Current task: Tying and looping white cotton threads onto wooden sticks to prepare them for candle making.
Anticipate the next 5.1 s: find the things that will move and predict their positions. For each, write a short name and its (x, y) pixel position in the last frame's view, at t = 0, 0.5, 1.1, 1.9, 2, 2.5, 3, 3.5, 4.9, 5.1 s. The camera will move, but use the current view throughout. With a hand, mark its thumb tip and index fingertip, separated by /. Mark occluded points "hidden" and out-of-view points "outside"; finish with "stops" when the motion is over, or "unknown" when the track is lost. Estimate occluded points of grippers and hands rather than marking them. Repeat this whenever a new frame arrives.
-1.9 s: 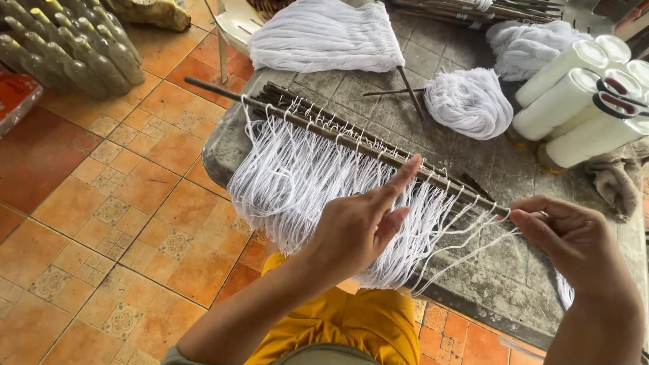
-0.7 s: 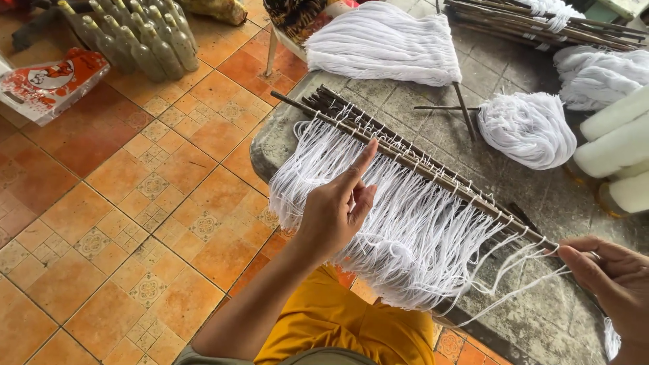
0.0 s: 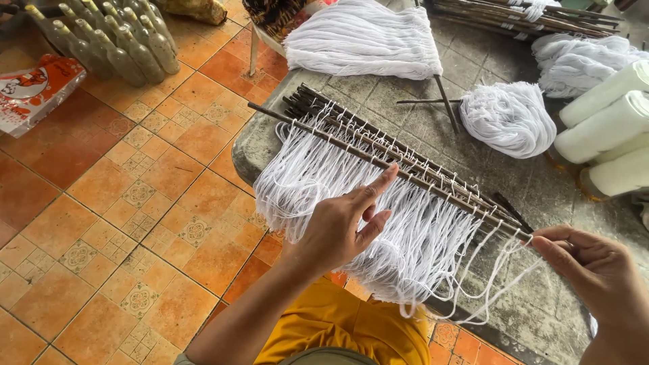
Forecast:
wooden stick with white thread loops: (398, 172) (387, 174) (379, 176) (382, 219) (412, 173) (405, 150) (404, 154) (401, 151) (408, 156) (408, 156)
left hand: (386, 215)/(387, 172) (431, 250)/(438, 199) (447, 254)/(457, 208) (429, 204)/(477, 217) (434, 180)/(455, 175) (432, 156)/(438, 151) (427, 169)/(437, 152) (429, 165)/(425, 160) (493, 181)/(503, 179) (589, 278)/(602, 276)
right hand: (539, 249)/(531, 240) (528, 248)/(519, 245) (514, 244)/(505, 246) outside/(614, 340) (588, 277)/(561, 261) (537, 239)/(531, 230) (519, 232)/(520, 224) (497, 221)/(502, 228) outside/(397, 350) outside/(467, 360)

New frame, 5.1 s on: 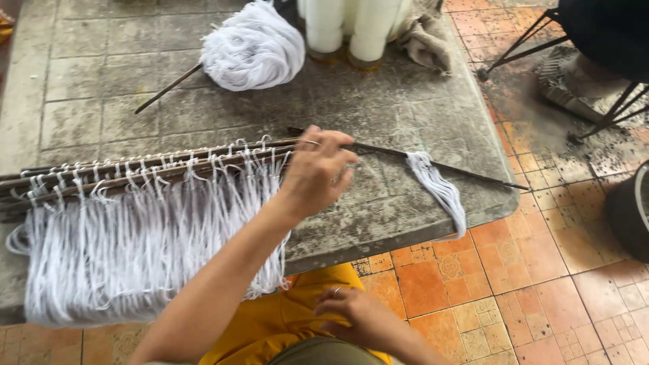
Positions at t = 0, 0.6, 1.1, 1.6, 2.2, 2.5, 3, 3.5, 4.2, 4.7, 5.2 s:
dark wooden stick with white thread loops: (406, 155) (417, 159) (157, 190) (38, 177) (68, 162) (86, 147) (64, 185) (101, 185) (252, 179) (287, 180) (294, 176)
left hand: (351, 170)/(355, 162) (414, 172)/(447, 164) (218, 263)/(211, 202) (154, 304)/(139, 275) (137, 255)/(142, 228) (156, 253)/(159, 246) (82, 257)/(66, 238) (151, 241)/(181, 242) (53, 224)/(58, 196) (72, 228)/(93, 254) (1, 226)/(31, 224)
right hand: (320, 327)/(315, 315) (541, 219)/(537, 200) (299, 259)/(288, 230) (173, 231)/(171, 215) (194, 227)/(194, 216) (185, 233)/(192, 224) (197, 234)/(203, 231) (221, 225)/(222, 223) (356, 209)/(356, 207) (380, 206)/(378, 204) (387, 207)/(389, 208)

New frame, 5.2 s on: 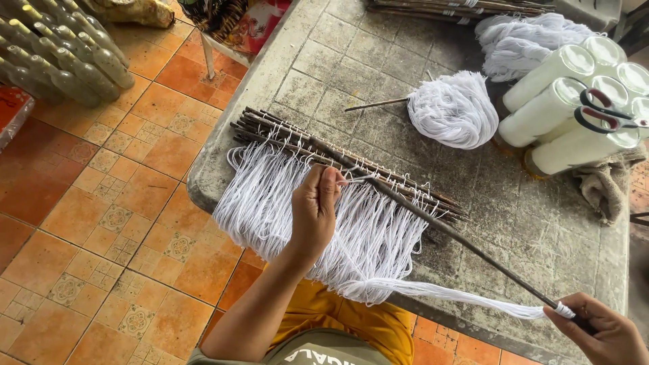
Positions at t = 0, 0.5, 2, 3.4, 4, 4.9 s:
dark wooden stick with white thread loops: (436, 224) (444, 225) (382, 144) (360, 152) (357, 174) (402, 197)
left hand: (333, 179)/(344, 186) (349, 183)/(353, 181) (461, 248)/(467, 254) (453, 243)/(446, 268) (386, 207)/(369, 233) (337, 184)/(336, 176)
right hand: (549, 317)/(548, 317) (556, 319)/(556, 320) (481, 256)/(478, 247) (471, 262)/(470, 257) (471, 269)/(472, 273) (505, 289)/(498, 275)

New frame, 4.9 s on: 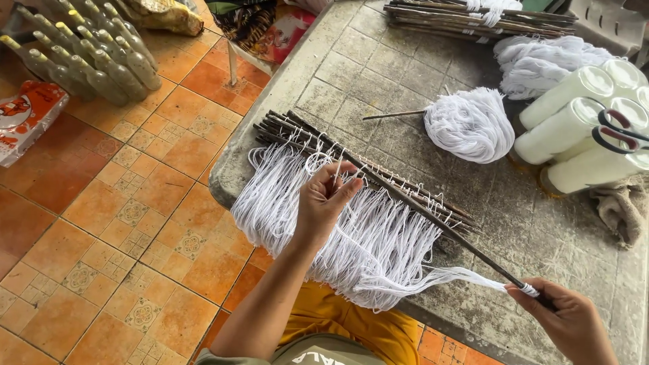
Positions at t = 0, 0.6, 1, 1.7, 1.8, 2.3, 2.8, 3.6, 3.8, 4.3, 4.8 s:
dark wooden stick with white thread loops: (416, 207) (422, 202) (398, 157) (388, 165) (398, 173) (397, 177) (399, 181) (390, 172) (392, 174) (379, 155) (388, 148)
left hand: (358, 186)/(356, 178) (345, 183)/(358, 187) (480, 279)/(485, 255) (414, 208)/(419, 212) (391, 188)/(394, 191) (344, 158)/(337, 141) (363, 166)/(355, 142) (350, 162)/(358, 156) (343, 159)/(351, 150) (473, 262)/(477, 255) (459, 261)/(463, 250)
right hand: (518, 304)/(510, 289) (518, 303)/(514, 290) (504, 279)/(501, 280) (490, 273)/(489, 275) (494, 277)/(490, 275) (496, 279)/(492, 276) (497, 279)/(493, 274) (494, 275)/(492, 274) (494, 275)/(491, 275) (486, 263)/(482, 254) (482, 259)/(482, 254)

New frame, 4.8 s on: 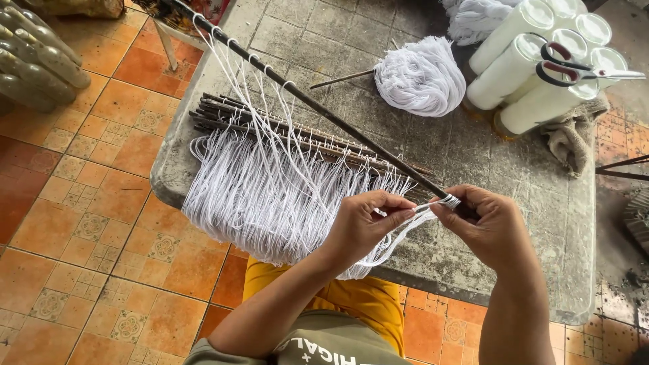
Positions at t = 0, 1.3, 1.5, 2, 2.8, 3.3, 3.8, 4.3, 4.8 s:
dark wooden stick with white thread loops: (324, 113) (315, 137) (314, 143) (303, 154) (340, 136) (341, 132) (316, 124) (320, 129) (326, 131)
left hand: (410, 220)/(412, 208) (394, 202)/(406, 217) (408, 211)/(409, 215) (410, 232)/(382, 168) (296, 162)/(299, 132) (293, 166)/(316, 158) (427, 229)/(429, 211) (376, 207)/(383, 212) (379, 205)/(383, 200)
right hand: (433, 214)/(433, 208) (427, 225)/(426, 217) (424, 223)/(423, 218) (418, 216)/(416, 217) (453, 221)/(448, 215) (454, 223)/(456, 214) (435, 219)/(436, 210) (434, 223)/(432, 216) (434, 221)/(432, 216)

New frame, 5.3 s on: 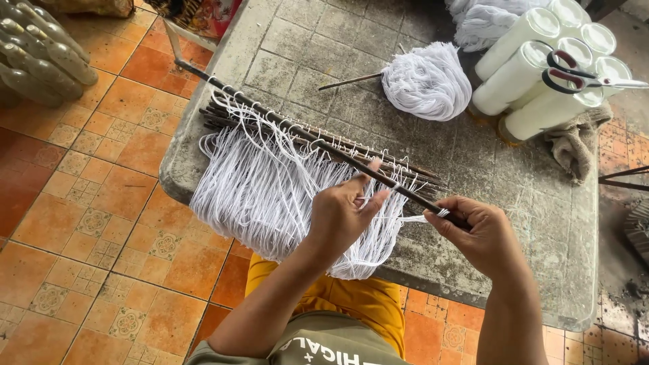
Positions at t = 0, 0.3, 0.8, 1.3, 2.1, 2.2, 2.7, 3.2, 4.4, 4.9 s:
dark wooden stick with white thread loops: (324, 146) (330, 137) (333, 138) (322, 125) (342, 131) (341, 132) (311, 126) (322, 126) (328, 134) (317, 139)
left hand: (385, 196)/(374, 176) (386, 206)/(358, 162) (326, 174)/(335, 155) (416, 224)/(414, 196) (334, 164)/(321, 143) (336, 159)/(324, 135) (422, 226)/(420, 199) (387, 198)/(389, 200) (374, 189)/(378, 192) (413, 209)/(417, 211)
right hand: (430, 223)/(429, 218) (436, 224)/(434, 213) (443, 226)/(441, 217) (435, 218)/(436, 212) (446, 223)/(447, 218) (446, 224)/(448, 218) (433, 221)/(433, 216) (441, 220)/(441, 214) (442, 222)/(441, 213) (437, 221)/(437, 218)

